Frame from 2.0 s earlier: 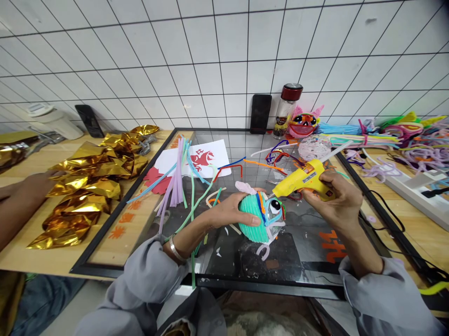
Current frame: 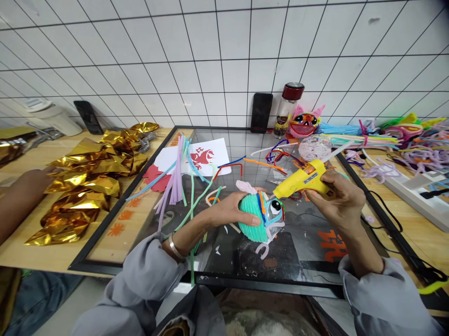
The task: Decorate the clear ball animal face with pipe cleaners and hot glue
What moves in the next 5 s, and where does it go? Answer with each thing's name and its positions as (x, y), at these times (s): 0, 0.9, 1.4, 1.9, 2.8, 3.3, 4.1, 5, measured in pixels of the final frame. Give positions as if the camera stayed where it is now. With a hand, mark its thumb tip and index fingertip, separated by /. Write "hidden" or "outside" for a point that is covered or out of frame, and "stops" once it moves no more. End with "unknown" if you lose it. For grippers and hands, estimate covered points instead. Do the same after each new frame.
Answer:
clear ball animal head with green pipe cleaners and pink ears: (260, 217) (259, 214) (254, 207) (252, 203) (247, 204) stops
yellow hot glue gun: (306, 177) (312, 169) (307, 181) (298, 184) (308, 187) stops
left hand: (262, 225)/(268, 194) (260, 225)/(265, 191) (256, 216)/(258, 184) (256, 212)/(256, 182) (256, 214)/(257, 182) (256, 214)/(256, 183) (251, 218)/(256, 181) (249, 214)/(253, 188)
right hand: (305, 189)/(316, 183) (307, 181)/(313, 177) (302, 186)/(312, 189) (292, 179)/(284, 176) (268, 193)/(258, 193) (267, 197)/(256, 196) (260, 211)/(252, 204) (257, 210)/(253, 201)

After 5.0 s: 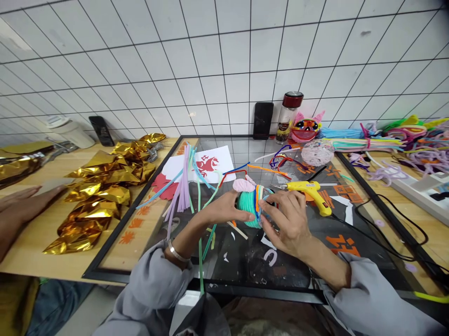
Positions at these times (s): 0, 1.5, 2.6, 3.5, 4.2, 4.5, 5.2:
left hand: (256, 220)/(258, 194) (255, 203)/(252, 188) unknown
right hand: (264, 216)/(259, 207) (286, 198)/(281, 186) (273, 194)/(265, 185) (272, 196)/(265, 187) (275, 191)/(267, 188) (271, 195)/(267, 186) (271, 198)/(267, 187)

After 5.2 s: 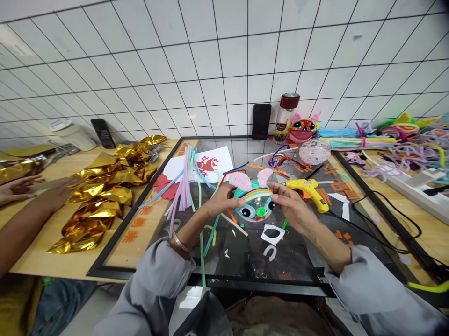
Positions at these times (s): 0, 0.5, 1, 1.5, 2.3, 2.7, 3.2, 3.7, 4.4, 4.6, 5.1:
left hand: (248, 203)/(254, 189) (248, 205)/(254, 188) (248, 204)/(254, 189) (248, 206)/(255, 187) (256, 213)/(258, 192) (256, 206)/(257, 186) (250, 201)/(254, 187) (245, 202)/(251, 189) (245, 200)/(250, 189) (246, 200)/(249, 191) (256, 208)/(258, 190)
right hand: (270, 195)/(266, 185) (269, 196)/(266, 186) (271, 192)/(266, 186) (269, 193)/(266, 186) (257, 204)/(262, 183) (261, 192)/(262, 179) (269, 189)/(266, 183) (269, 190)/(266, 184) (268, 195)/(266, 184) (269, 195)/(267, 184) (263, 199)/(261, 187)

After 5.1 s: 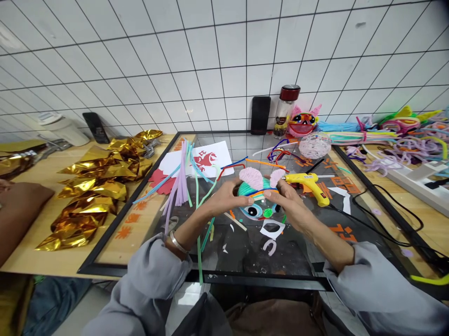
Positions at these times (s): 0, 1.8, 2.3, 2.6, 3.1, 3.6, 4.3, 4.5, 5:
right hand: (262, 192)/(261, 180) (257, 199)/(262, 176) (258, 199)/(262, 179) (259, 199)/(261, 179) stops

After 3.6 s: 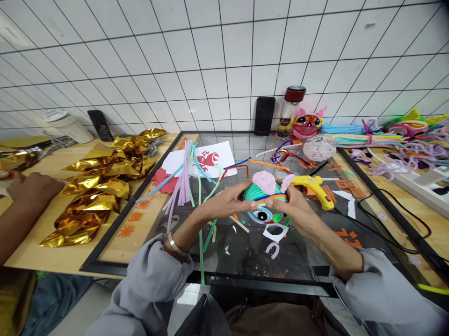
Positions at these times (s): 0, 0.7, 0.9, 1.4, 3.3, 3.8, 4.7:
clear ball animal head with green pipe cleaners and pink ears: (265, 202) (265, 201) (266, 201) (266, 201) (265, 199) (263, 193) (260, 188)
right hand: (263, 201)/(265, 181) (263, 200)/(264, 180) (263, 200)/(265, 181) (264, 199)/(265, 181) (268, 191)/(266, 180) (285, 178)/(272, 177) (284, 179)/(273, 175)

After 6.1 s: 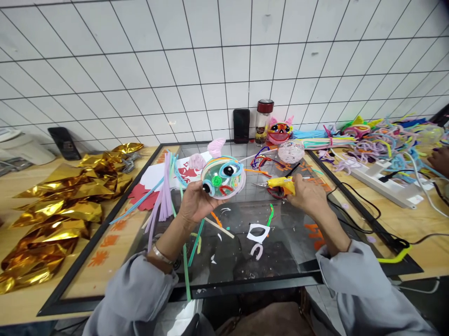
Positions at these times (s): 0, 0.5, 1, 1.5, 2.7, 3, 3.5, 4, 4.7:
clear ball animal head with green pipe cleaners and pink ears: (222, 177) (224, 179) (225, 179) (226, 180) (222, 175) (226, 177) (230, 182) (240, 191) (243, 189)
yellow hot glue gun: (284, 185) (281, 184) (288, 170) (285, 173) (284, 178) stops
left hand: (205, 181)/(213, 171) (207, 182)/(213, 177) (207, 183)/(216, 172) (208, 183)/(216, 174) (205, 178)/(212, 173) (209, 180)/(217, 173) (217, 186)/(220, 177) (231, 197)/(231, 178) (233, 195)/(233, 179)
right hand: (290, 193)/(294, 184) (290, 192)/(290, 184) (299, 179)/(299, 176) (295, 180)/(292, 176) (256, 179)/(255, 178) (255, 192)/(253, 190) (259, 189)/(261, 191) (251, 191)/(247, 178) (250, 190)/(251, 179)

